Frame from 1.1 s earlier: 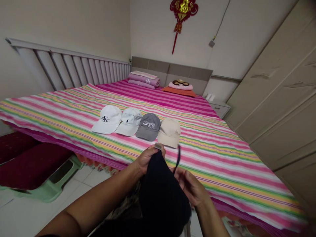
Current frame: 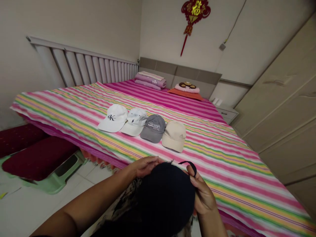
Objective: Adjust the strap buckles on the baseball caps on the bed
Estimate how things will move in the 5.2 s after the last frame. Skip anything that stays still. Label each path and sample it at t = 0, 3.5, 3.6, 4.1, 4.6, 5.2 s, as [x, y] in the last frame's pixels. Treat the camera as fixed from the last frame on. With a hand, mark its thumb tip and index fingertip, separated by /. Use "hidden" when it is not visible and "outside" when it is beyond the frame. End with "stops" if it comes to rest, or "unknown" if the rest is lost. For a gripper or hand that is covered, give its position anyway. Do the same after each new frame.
navy baseball cap: [165, 196] [112, 117] stops
beige baseball cap: [174, 136] [169, 181] [167, 186] [171, 198] [170, 203] [169, 202]
left hand: [158, 158]/[163, 163] [166, 162]/[173, 156] [168, 168]/[177, 161] [175, 171]/[175, 168] [176, 175]/[176, 174] [170, 163]/[170, 168]

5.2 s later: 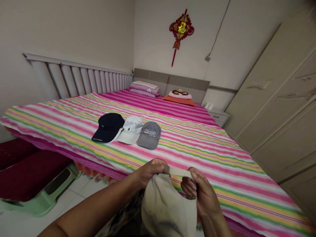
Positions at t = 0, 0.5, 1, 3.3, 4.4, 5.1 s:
beige baseball cap: [167, 207] [157, 199] [169, 193] [108, 126] stops
gray baseball cap with white lettering: [150, 135] [150, 135] [150, 135] [147, 132] [160, 183] [164, 206]
left hand: [165, 167]/[166, 173] [159, 153]/[160, 158] [149, 161]/[154, 168] [108, 154]/[107, 158] [154, 169]/[164, 152] [165, 177]/[169, 174]
right hand: [192, 170]/[194, 180] [185, 193]/[179, 191] [192, 176]/[187, 173] [154, 143]/[154, 145] unknown

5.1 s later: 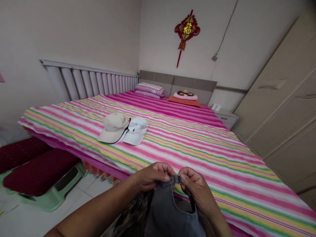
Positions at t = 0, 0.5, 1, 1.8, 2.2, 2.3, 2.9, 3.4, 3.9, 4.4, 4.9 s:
gray baseball cap with white lettering: [170, 212] [163, 209] [163, 212] [165, 213] [164, 214] [163, 213] [163, 210] [163, 211] [165, 208] [159, 210] [159, 201]
left hand: [170, 180]/[175, 177] [169, 179]/[169, 177] [174, 180]/[171, 178] [174, 181]/[173, 180] [175, 180]/[172, 179] [174, 179]/[171, 178] [171, 178]/[169, 177] [170, 179]/[167, 176] [158, 169]/[158, 170] [167, 174]/[165, 173] [157, 180]/[159, 174]
right hand: [180, 173]/[180, 179] [177, 179]/[172, 178] [178, 185]/[173, 178] [180, 182]/[173, 176] [180, 183]/[175, 173] [178, 186]/[171, 176] [178, 182]/[176, 182] [176, 178]/[176, 186] [189, 168]/[190, 177] [168, 173]/[171, 179] [170, 160]/[173, 166]

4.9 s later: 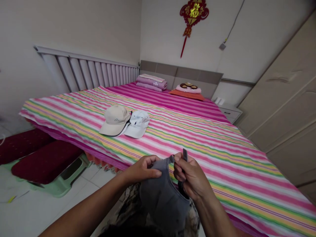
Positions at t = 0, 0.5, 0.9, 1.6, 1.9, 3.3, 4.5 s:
gray baseball cap with white lettering: [163, 194] [148, 183] [149, 179] [143, 158] [142, 160] [114, 114] [114, 120]
left hand: [161, 174]/[162, 167] [150, 150]/[148, 152] [147, 146]/[149, 146] [126, 173]/[135, 172] [125, 175]/[133, 172] [103, 117]/[104, 113] [101, 129]/[101, 131]
right hand: [174, 155]/[178, 160] [163, 183]/[165, 183] [168, 159]/[169, 165] [157, 140]/[152, 141] [157, 138]/[153, 140] unknown

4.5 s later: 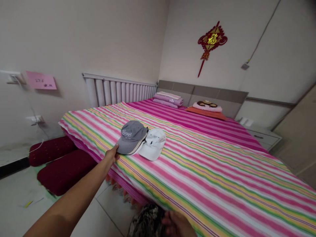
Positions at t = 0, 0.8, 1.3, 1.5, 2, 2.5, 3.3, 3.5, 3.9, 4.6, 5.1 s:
gray baseball cap with white lettering: [132, 137] [140, 136] [151, 144] stops
white baseball cap with polo logo: [153, 144] [163, 141] [186, 175] [186, 186] outside outside outside outside outside outside outside
left hand: [119, 145]/[118, 147] [134, 147]/[134, 142] [146, 163]/[147, 160] [160, 168]/[166, 175] [180, 212]/[185, 202] [192, 234]/[205, 232] outside/[218, 236] [215, 235]/[214, 230] [215, 231]/[209, 226] [198, 199]/[193, 201] [174, 172]/[176, 176]
right hand: [168, 200]/[165, 205] [166, 153]/[165, 153] [192, 199]/[195, 195] [194, 217]/[192, 205] outside/[217, 224] outside outside [229, 236]/outside [226, 232]/outside [242, 220]/[231, 218] [213, 235]/[203, 225]

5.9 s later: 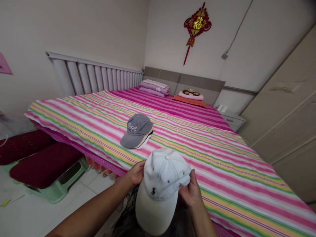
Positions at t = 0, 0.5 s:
white baseball cap with polo logo: [162, 186] [166, 179]
left hand: [151, 161]/[159, 163] [152, 157]/[160, 157]
right hand: [190, 166]/[181, 164] [186, 163]/[174, 161]

